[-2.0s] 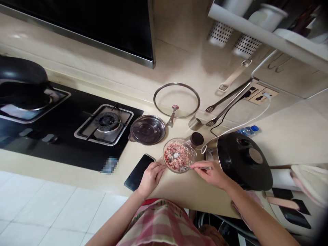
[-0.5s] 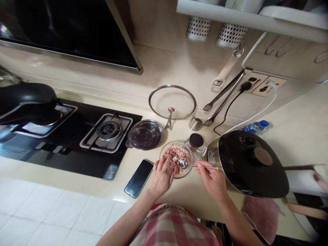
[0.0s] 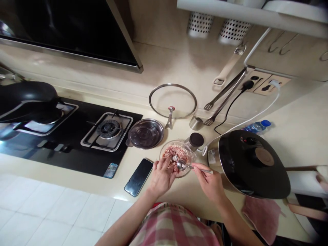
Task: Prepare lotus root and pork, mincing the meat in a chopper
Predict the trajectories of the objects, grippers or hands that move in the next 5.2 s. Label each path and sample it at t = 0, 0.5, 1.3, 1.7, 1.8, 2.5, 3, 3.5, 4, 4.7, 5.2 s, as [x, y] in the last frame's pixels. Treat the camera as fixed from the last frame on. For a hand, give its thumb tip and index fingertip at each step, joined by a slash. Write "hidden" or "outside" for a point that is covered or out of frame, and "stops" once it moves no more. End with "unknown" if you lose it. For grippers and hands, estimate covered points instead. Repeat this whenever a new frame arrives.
metal spoon: [193, 167] [188, 178] [188, 178] [190, 174] [192, 173] [191, 180] [191, 176] [193, 175] [192, 172] [198, 169] [197, 172]
left hand: [175, 172]/[175, 164] [173, 175]/[185, 165] [168, 173]/[174, 167] [169, 175]/[175, 166] [168, 175]/[175, 166] [168, 168]/[177, 163] [168, 172]/[177, 162] [166, 173]/[175, 167] [169, 174]/[174, 168] [168, 176]/[174, 169] [168, 171]/[176, 164]
right hand: [196, 168]/[191, 165] [199, 191]/[185, 184] [202, 190]/[187, 185] [197, 183]/[188, 178] [197, 181]/[189, 176] [200, 199]/[187, 191] [200, 187]/[189, 183] [200, 185]/[192, 180] [196, 179]/[192, 173] [205, 169]/[203, 167] [205, 171]/[202, 170]

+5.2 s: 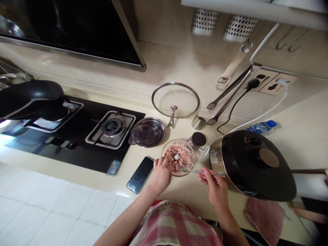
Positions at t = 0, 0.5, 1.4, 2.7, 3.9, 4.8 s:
metal spoon: [199, 172] [199, 172] [200, 174] [152, 134] [149, 138] [149, 138]
translucent purple chopper lid: [149, 132] [149, 132] [149, 132] [111, 148] [168, 155] [179, 158]
left hand: [169, 170]/[178, 163] [169, 175]/[179, 163] [164, 172]/[173, 163] [92, 155]/[92, 153] [151, 150]/[152, 147] unknown
right hand: [207, 171]/[204, 169] [207, 170]/[204, 170] [206, 179]/[202, 174] [148, 142]/[146, 144] [189, 160]/[188, 153] [197, 153]/[197, 153]

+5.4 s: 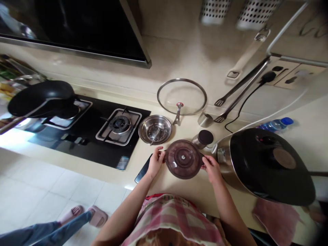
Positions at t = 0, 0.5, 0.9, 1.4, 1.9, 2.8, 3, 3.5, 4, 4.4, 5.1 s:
steel chopper motor with dark top: [203, 139] [203, 139] [200, 137] [209, 132] [188, 154] [206, 162] [194, 159] [184, 158] [179, 159] [180, 154] [187, 155]
left hand: [164, 152]/[163, 150] [160, 157]/[162, 158] [164, 177]/[164, 167] [156, 182]/[156, 172] [165, 174]/[165, 165] [179, 164]/[181, 151] [165, 158]/[163, 150] [165, 156]/[162, 150] [165, 156]/[162, 150] [164, 156]/[161, 149] [159, 169]/[156, 162]
right hand: [202, 157]/[202, 156] [206, 157]/[206, 156] [198, 142]/[206, 128] [209, 140]/[211, 121] [196, 161]/[185, 141] [213, 171]/[207, 147] [202, 169]/[192, 146] [200, 161]/[174, 155] [182, 175]/[169, 151] [187, 139]/[183, 127] [185, 167]/[197, 152]

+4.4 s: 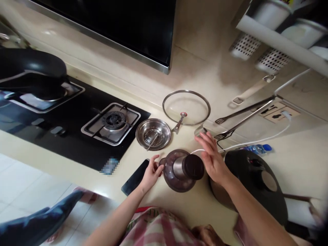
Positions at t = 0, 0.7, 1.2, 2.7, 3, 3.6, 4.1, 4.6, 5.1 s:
steel chopper motor with dark top: [189, 167] [196, 169] [194, 170] [182, 172] [181, 181] [180, 184] [178, 178] [176, 175] [174, 177]
left hand: [163, 165]/[159, 157] [156, 179]/[151, 170] [151, 185]/[147, 174] [128, 199]/[128, 185] [124, 221]/[123, 202] outside outside/[80, 242] [77, 240]/[79, 221] [93, 222]/[94, 206]
right hand: [199, 153]/[193, 139] [189, 180]/[204, 167] [182, 181]/[197, 163] [179, 179]/[193, 161] [181, 181]/[191, 163] [182, 181]/[190, 162] [184, 175]/[194, 159] [184, 174]/[194, 158] [186, 175]/[194, 159]

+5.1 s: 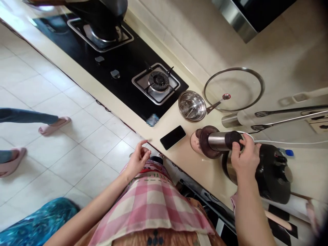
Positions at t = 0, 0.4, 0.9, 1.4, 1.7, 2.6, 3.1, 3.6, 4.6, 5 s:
left hand: [150, 152]/[147, 142] [156, 150]/[152, 141] [158, 150]/[155, 141] [154, 151]/[151, 142] [152, 152]/[149, 142] [146, 151]/[144, 142] [152, 150]/[150, 141] [149, 151]/[146, 143] [148, 152]/[145, 143] [151, 152]/[148, 143]
right hand: [235, 143]/[244, 134] [230, 146]/[234, 138] [231, 144]/[232, 138] [231, 144]/[232, 139] [232, 143]/[232, 139] [232, 145]/[236, 137] [233, 144]/[245, 134] [234, 144]/[243, 135] [239, 145]/[244, 137] [242, 147]/[244, 138]

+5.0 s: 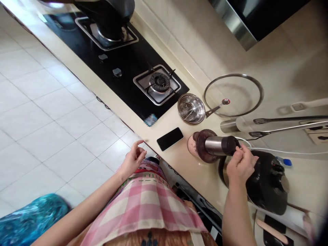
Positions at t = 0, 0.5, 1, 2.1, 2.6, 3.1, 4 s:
translucent purple chopper lid: [204, 146] [204, 146] [204, 146] [223, 133] [209, 122] [194, 123] [158, 123]
steel chopper motor with dark top: [222, 146] [226, 145] [233, 147] [264, 145] [237, 136] [226, 135] [225, 135]
left hand: [147, 151]/[145, 142] [157, 152]/[154, 143] [182, 147]/[179, 141] [212, 121]/[208, 121] [192, 117]/[195, 117] [179, 120]/[179, 120] [142, 125]/[139, 126]
right hand: [238, 151]/[241, 143] [239, 151]/[239, 143] [226, 154]/[246, 138] [251, 142]/[281, 143] [230, 136]/[248, 130] [221, 135]/[234, 130] [195, 113]/[192, 114]

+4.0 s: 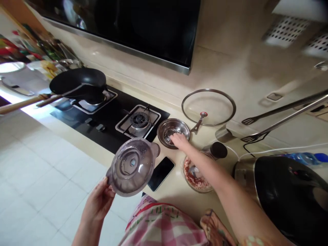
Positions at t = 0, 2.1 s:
metal spoon: [172, 135] [205, 167]
translucent purple chopper lid: [133, 166] [149, 163]
left hand: [113, 178]/[109, 179] [127, 172]/[125, 171]
right hand: [174, 139]/[173, 140] [206, 162]/[206, 170]

